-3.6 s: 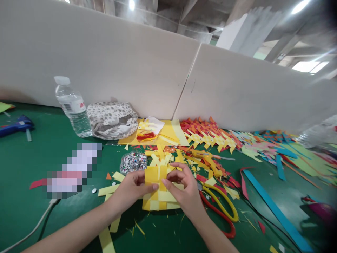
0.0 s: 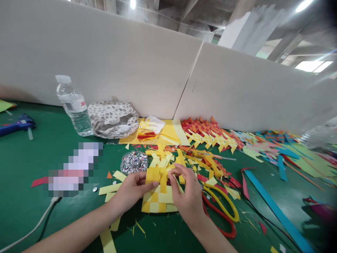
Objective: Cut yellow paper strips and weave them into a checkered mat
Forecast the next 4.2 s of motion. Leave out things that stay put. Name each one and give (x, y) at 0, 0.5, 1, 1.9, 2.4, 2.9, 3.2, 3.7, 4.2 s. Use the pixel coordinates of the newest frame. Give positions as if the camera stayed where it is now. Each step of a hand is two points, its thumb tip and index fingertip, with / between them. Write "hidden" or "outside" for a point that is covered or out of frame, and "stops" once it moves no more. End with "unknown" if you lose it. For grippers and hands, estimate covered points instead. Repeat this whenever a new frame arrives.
yellow checkered woven paper mat: (158, 193) (158, 192) (158, 194) (157, 192) (155, 193) (160, 184) (164, 196) (165, 199) (165, 200)
left hand: (161, 183)/(163, 180) (161, 184)/(164, 178) (161, 189)/(162, 188) (159, 181)/(159, 179) (158, 182)/(157, 184) (158, 184)/(153, 175) (161, 193)/(156, 184) (161, 189)/(157, 189) (162, 188)/(158, 194)
right hand: (174, 176)/(173, 164) (166, 178)/(170, 166) (163, 180)/(167, 169) (166, 178)/(173, 161) (162, 185)/(168, 162) (165, 181)/(171, 161) (164, 183)/(170, 161) (164, 183)/(168, 162) (163, 183)/(168, 164)

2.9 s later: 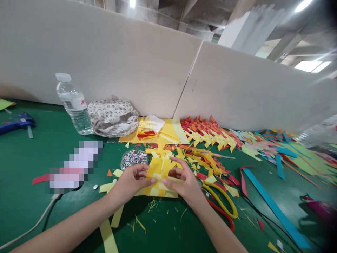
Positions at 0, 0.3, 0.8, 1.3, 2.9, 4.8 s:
yellow checkered woven paper mat: (160, 181) (164, 193) (164, 195) (164, 197) (160, 190) (160, 189)
left hand: (157, 181)/(153, 172) (161, 190)/(156, 181) (161, 186)/(157, 186) (161, 185)/(158, 191) (161, 186)/(161, 187) (162, 184)/(151, 188)

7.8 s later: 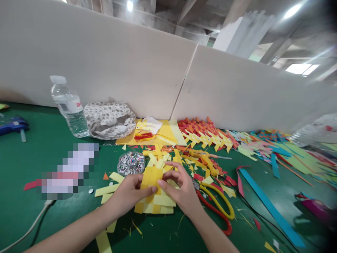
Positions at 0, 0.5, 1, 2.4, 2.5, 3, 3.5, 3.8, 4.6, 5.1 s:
yellow checkered woven paper mat: (155, 192) (155, 192) (154, 189) (159, 190) (158, 187) (155, 176) (156, 187) (157, 195) (152, 194) (150, 182)
left hand: (158, 187)/(159, 186) (158, 188)/(156, 189) (157, 184)/(156, 186) (158, 185)/(148, 186) (157, 182)/(148, 183) (151, 173)/(147, 172) (157, 185)/(153, 183) (160, 193)/(151, 189) (158, 184)/(160, 178) (151, 171)/(151, 172)
right hand: (161, 180)/(166, 164) (162, 177)/(168, 164) (160, 181)/(164, 167) (166, 174)/(176, 155) (169, 171)/(179, 154) (165, 174)/(173, 159) (160, 182)/(168, 159) (162, 180)/(170, 159) (160, 183)/(167, 160) (159, 183)/(165, 161)

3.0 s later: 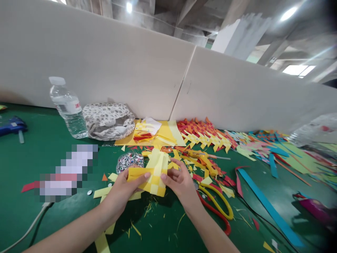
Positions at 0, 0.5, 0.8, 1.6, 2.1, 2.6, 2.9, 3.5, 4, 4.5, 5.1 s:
yellow checkered woven paper mat: (154, 176) (155, 188) (156, 196) (151, 195) (148, 183) (157, 190) (165, 197) (160, 195) (158, 196) (158, 191) (154, 170)
left hand: (150, 174)/(146, 173) (156, 186)/(152, 184) (159, 194)/(150, 190) (157, 185)/(159, 179) (150, 172)/(150, 172) (147, 166)/(147, 161) (155, 184)/(154, 184) (156, 185)/(151, 186) (155, 180)/(154, 182) (154, 180)/(149, 183) (145, 165)/(141, 169)
right hand: (163, 175)/(172, 160) (159, 183)/(167, 159) (161, 180)/(169, 160) (159, 184)/(166, 160) (157, 184)/(164, 162) (166, 177)/(168, 161) (171, 180)/(169, 163) (162, 181)/(164, 167) (161, 182)/(163, 168) (165, 172)/(162, 167) (161, 179)/(173, 158)

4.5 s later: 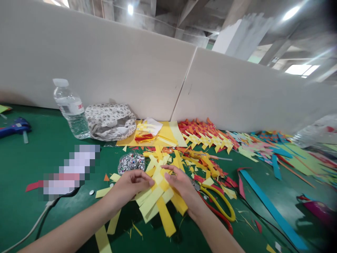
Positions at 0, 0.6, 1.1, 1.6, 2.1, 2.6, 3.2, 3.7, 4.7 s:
yellow checkered woven paper mat: (160, 191) (155, 171) (155, 169) (156, 171) (156, 174) (157, 176) (157, 173) (159, 193) (160, 196)
left hand: (155, 180)/(151, 184) (147, 166)/(143, 169) (157, 182)/(155, 168) (157, 183)/(156, 170) (158, 185)/(156, 174) (158, 187)/(158, 174) (158, 185)/(156, 173) (156, 181)/(155, 175) (157, 184)/(153, 184)
right hand: (166, 173)/(164, 168) (163, 179)/(174, 159) (164, 181)/(173, 155) (162, 181)/(170, 158) (165, 177)/(176, 156) (165, 176)/(173, 157) (161, 182)/(155, 171) (160, 192)/(158, 189) (159, 188)/(167, 191)

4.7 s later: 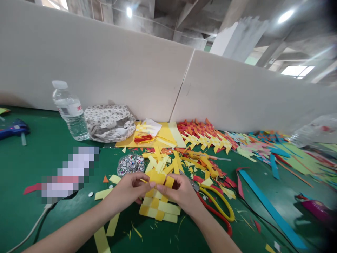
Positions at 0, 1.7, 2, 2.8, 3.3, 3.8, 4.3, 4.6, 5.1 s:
yellow checkered woven paper mat: (158, 197) (154, 199) (151, 194) (151, 182) (151, 179) (151, 179) (152, 190) (152, 191) (152, 195)
left hand: (156, 185)/(152, 185) (159, 199)/(156, 197) (157, 188)/(157, 185) (151, 175)/(150, 176) (148, 173)/(146, 176) (147, 173)/(146, 174) (154, 181)/(155, 178) (154, 181)/(155, 180) (154, 182)/(154, 184)
right hand: (157, 189)/(166, 192) (157, 187)/(161, 173) (158, 187)/(162, 170) (162, 181)/(167, 163) (165, 176)/(171, 159) (159, 182)/(166, 162) (158, 185)/(166, 163) (158, 186)/(165, 166) (156, 190)/(161, 169)

